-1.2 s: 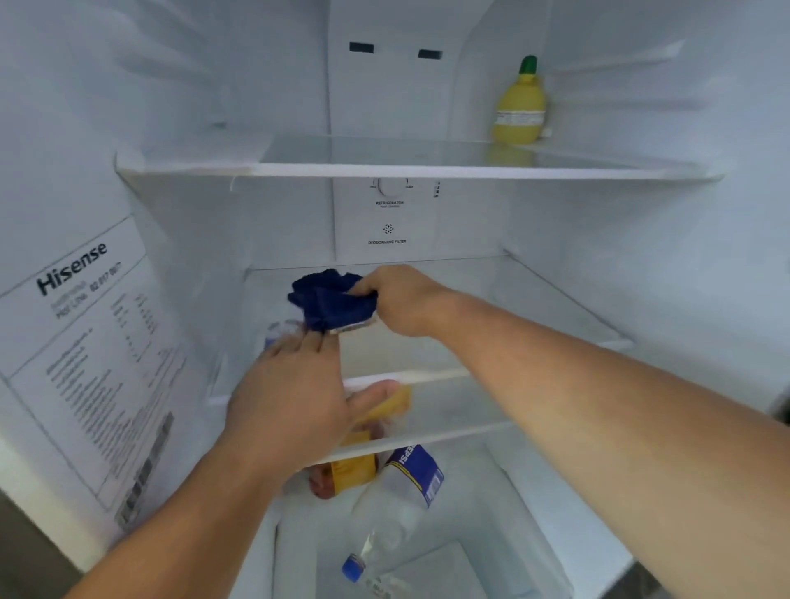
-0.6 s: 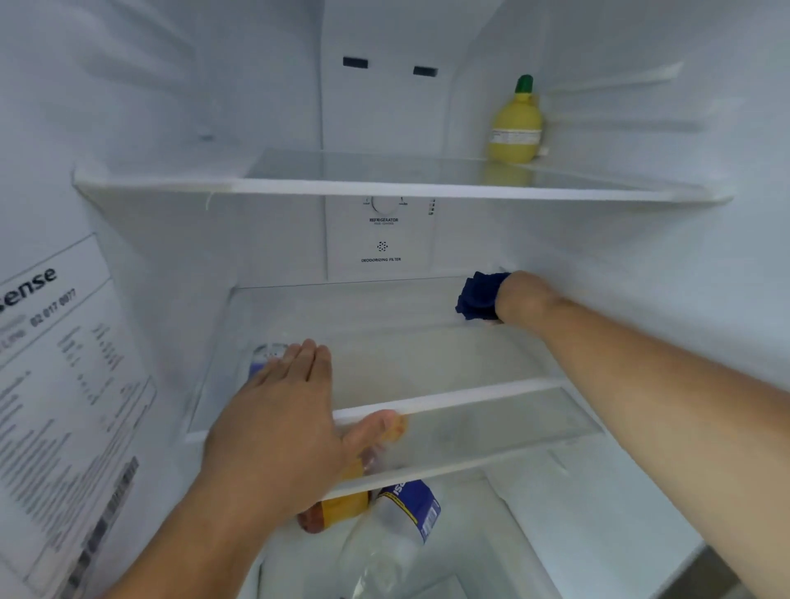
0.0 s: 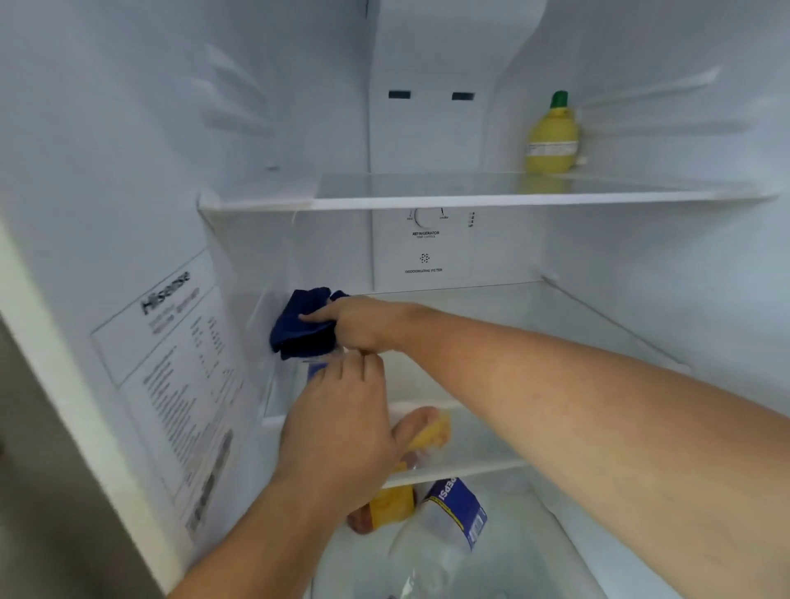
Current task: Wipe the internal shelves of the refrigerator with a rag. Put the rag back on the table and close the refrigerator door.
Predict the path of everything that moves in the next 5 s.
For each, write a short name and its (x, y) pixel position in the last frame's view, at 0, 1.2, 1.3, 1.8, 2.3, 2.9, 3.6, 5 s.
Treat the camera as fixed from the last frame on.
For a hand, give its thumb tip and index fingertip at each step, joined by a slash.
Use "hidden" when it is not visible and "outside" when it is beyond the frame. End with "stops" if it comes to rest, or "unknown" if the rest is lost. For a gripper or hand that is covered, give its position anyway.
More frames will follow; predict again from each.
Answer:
dark blue rag: (304, 322) outside outside outside hidden outside outside outside
left hand: (433, 403)/(379, 378) outside/(639, 546) unknown
right hand: (345, 327)/(306, 313) outside outside unknown

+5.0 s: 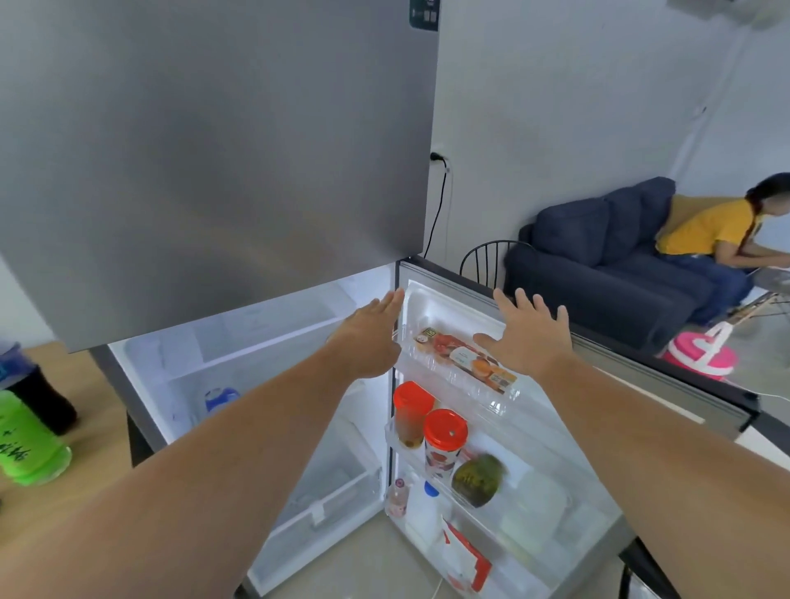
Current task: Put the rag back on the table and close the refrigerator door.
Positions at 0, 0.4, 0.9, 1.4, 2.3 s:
gray refrigerator door with inner racks: (496, 442) (494, 450) (478, 467) (392, 451) (291, 442)
left hand: (393, 338)/(399, 285) (380, 348)/(384, 294) (400, 339)/(402, 285) (359, 318)/(329, 273) (198, 332)/(125, 286)
right hand: (473, 332)/(497, 288) (471, 348)/(491, 295) (463, 388)/(464, 324) (422, 355)/(399, 313) (283, 342)/(305, 279)

